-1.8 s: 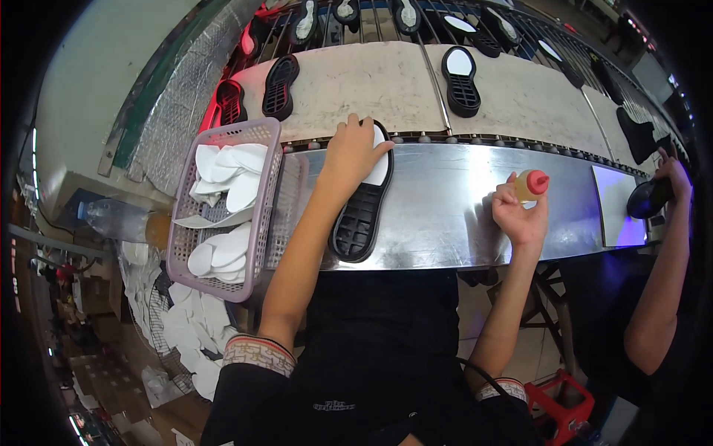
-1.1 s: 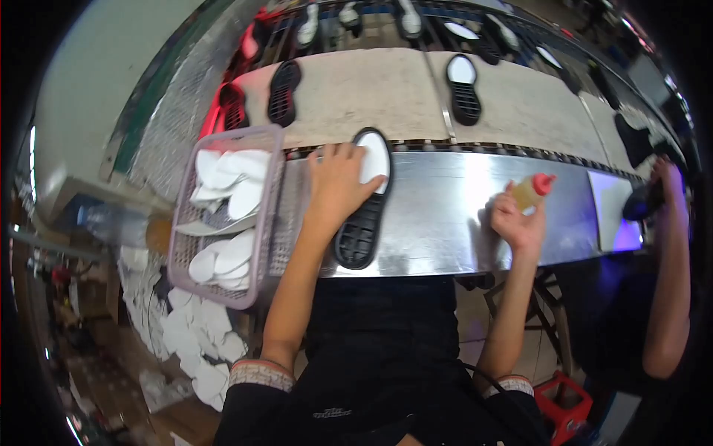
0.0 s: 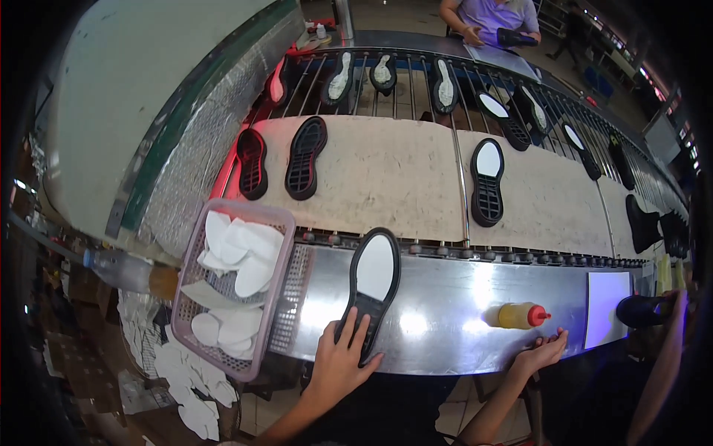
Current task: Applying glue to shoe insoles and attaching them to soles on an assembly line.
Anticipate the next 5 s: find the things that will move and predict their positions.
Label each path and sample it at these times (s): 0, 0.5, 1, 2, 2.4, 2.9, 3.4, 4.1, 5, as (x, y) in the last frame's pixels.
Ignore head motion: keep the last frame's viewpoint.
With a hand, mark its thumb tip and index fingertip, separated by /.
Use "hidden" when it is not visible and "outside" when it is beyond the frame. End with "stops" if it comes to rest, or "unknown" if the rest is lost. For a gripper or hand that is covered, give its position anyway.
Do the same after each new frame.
glue squeeze bottle with red cap: (520, 316) (520, 316) (520, 316) (520, 316) (520, 316) (520, 316) (520, 316) (539, 287) (498, 305)
black shoe sole: (370, 295) (420, 110) (448, 115) stops
black shoe sole: (305, 157) (305, 157) (323, 149) (401, 295) stops
white insole pad: (375, 266) (414, 99) (439, 95) stops
white insole pad: hidden hidden hidden (227, 326) (228, 334) (369, 279) (413, 260) (447, 286) (432, 312)
left hand: (379, 353)/(368, 317) (425, 140)/(415, 126) (325, 173)/(321, 148) (232, 325)/(210, 328) (233, 342)/(217, 325) (359, 299)/(338, 247) (407, 270)/(403, 234) (435, 261)/(467, 261) (422, 289)/(442, 290)
right hand: (566, 331)/(555, 329) (547, 327)/(544, 324) (550, 323)/(555, 317) (568, 319)/(567, 313) (545, 340)/(544, 341) (565, 358)/(564, 359) (539, 343)/(523, 328) (568, 292)/(547, 269) (522, 312)/(514, 286)

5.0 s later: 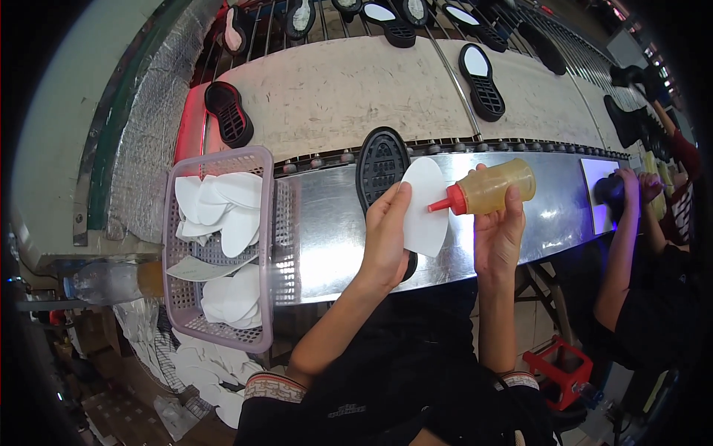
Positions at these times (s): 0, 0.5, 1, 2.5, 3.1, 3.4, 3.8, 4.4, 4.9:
glue squeeze bottle with red cap: (490, 188) (514, 178) (495, 257) (514, 229) (503, 197) (505, 197) (497, 198) stops
black shoe sole: (384, 195) (384, 195) (384, 195) (384, 195) (384, 195) (381, 214) (372, 209) (374, 208) (375, 204)
white insole pad: (424, 206) (431, 253) (436, 239) (442, 254) (376, 211) (393, 144) (377, 165) (373, 169) (370, 171)
left hand: (407, 183)/(428, 182) (418, 232)/(431, 217) (426, 219)/(439, 208) (434, 225)/(446, 215) (362, 192)/(356, 176) (395, 155)/(398, 143) (385, 169)/(376, 163) (374, 183)/(369, 166) (409, 262)/(392, 220)
right hand: (518, 185)/(501, 167) (535, 182)/(527, 159) (481, 297)/(532, 228) (533, 236)/(537, 193) (508, 201)/(485, 188) (509, 209)/(495, 203) (508, 210)/(500, 204) (501, 222)/(482, 222) (548, 205)/(537, 205)

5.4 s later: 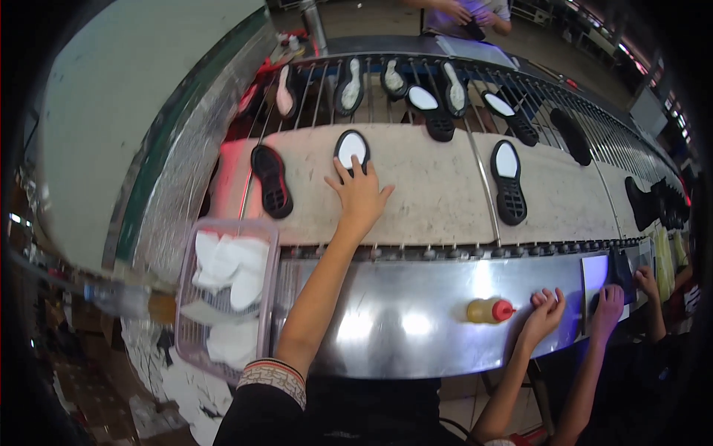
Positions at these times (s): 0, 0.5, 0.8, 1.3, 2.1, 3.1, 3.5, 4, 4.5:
black shoe sole: (271, 181) (271, 181) (271, 181) (271, 181) (274, 181) (365, 328) stops
white insole pad: (352, 151) (376, 158) stops
white insole pad: hidden hidden hidden hidden hidden hidden (215, 351) (360, 301) (366, 291)
black ankle boot upper: (394, 79) (392, 77) (403, 84) (446, 197) (459, 200) stops
left hand: (388, 184)/(369, 159) (393, 78)/(396, 85) (402, 82)/(405, 87) (408, 155)/(423, 143) (306, 186)/(284, 177) (265, 360)/(251, 361) (198, 362)/(192, 353) (349, 285)/(355, 278) (367, 287)/(366, 276)
right hand: (552, 295)/(555, 288) (552, 317)/(559, 306) (544, 305)/(543, 294) (544, 295)/(539, 287) (555, 288)/(536, 302) (563, 278)/(549, 287) (574, 317)/(559, 288) (534, 330)/(516, 325) (516, 306)/(479, 299)

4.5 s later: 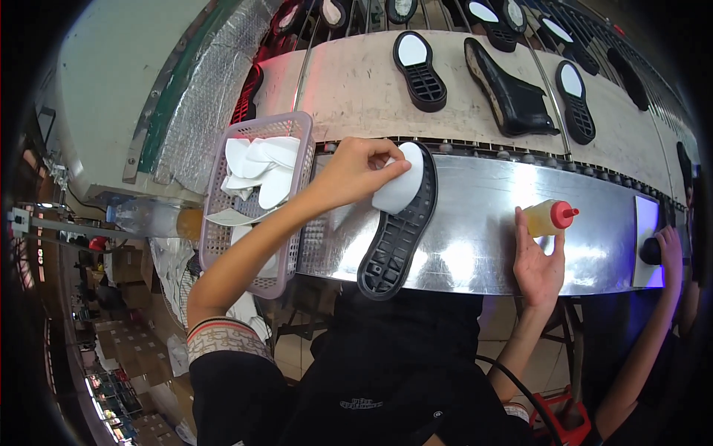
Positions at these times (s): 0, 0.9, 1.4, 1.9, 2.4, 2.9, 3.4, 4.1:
glue squeeze bottle with red cap: (548, 217) (393, 246) (438, 171) (481, 201) (436, 214) (507, 199) (500, 200) (500, 200)
white insole pad: (399, 180) (393, 229) (396, 270) (399, 251) (408, 260) (381, 196) (405, 184) (399, 184)
left hand: (399, 173)/(399, 163) (374, 192)/(427, 193) (376, 224)/(438, 228) (388, 214)/(429, 219) (397, 218)/(442, 224) (397, 184)/(384, 156) (421, 172)/(392, 151) (393, 205)/(402, 175)
right hand: (562, 224)/(523, 209) (427, 279)/(448, 190) (443, 197)/(464, 141) (518, 202)/(513, 166) (443, 236)/(460, 179) (525, 194)/(492, 187) (520, 223)/(507, 235) (592, 187)/(580, 190)

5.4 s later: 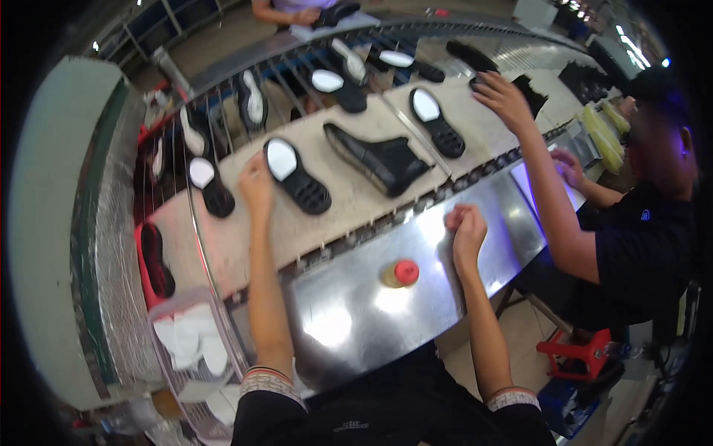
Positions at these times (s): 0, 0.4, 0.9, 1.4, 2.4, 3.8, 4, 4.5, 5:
glue squeeze bottle with red cap: (399, 274) (405, 272) (379, 250) (237, 365) (198, 335) (222, 337) (212, 350) (213, 354) (214, 345)
left hand: (256, 160)/(256, 155) (406, 288)/(419, 250) (404, 250)/(388, 230) (243, 362)/(248, 259) (185, 357)/(182, 211) (216, 361)/(222, 293) (211, 383)/(208, 321) (197, 357)/(153, 245) (192, 336)/(166, 243)
right hand: (463, 208)/(453, 208) (467, 204)/(461, 192) (447, 238)/(436, 232) (378, 167)/(332, 144) (254, 351)/(292, 240) (290, 347)/(304, 238) (284, 348)/(311, 248) (263, 343)/(293, 279) (269, 349)/(293, 266)

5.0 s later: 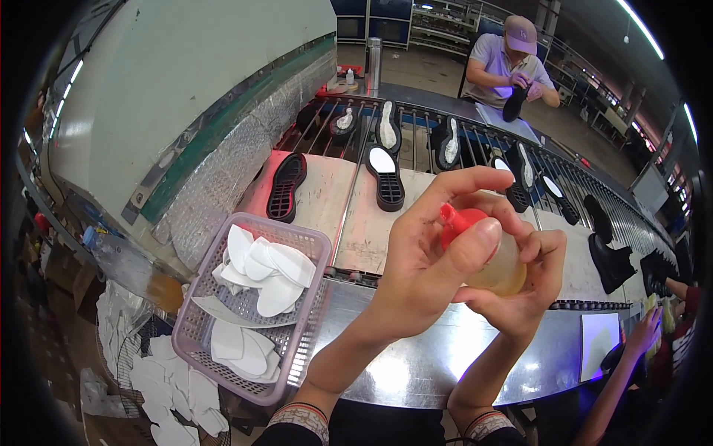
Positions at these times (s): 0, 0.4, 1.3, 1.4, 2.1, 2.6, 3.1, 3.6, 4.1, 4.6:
glue squeeze bottle with red cap: (486, 252) (476, 243) (468, 236) (468, 236) (431, 250) (449, 244) (462, 253) (439, 247) (462, 256) (428, 258)
left hand: (492, 231)/(494, 170) (479, 216)/(486, 167) (468, 194)/(483, 197) (467, 194)/(483, 196) (389, 177)/(430, 202) (407, 198)/(427, 131) (450, 243)/(457, 147) (430, 206)/(414, 159) (443, 253)/(463, 176) (423, 231)/(399, 159)
right hand: (448, 304)/(522, 253) (446, 293)/(514, 248) (439, 270)/(501, 237) (441, 268)/(501, 237) (433, 320)/(471, 253) (445, 289)/(507, 257) (445, 293)/(507, 255) (424, 286)/(488, 252) (445, 295)/(510, 254) (408, 302)/(481, 265)

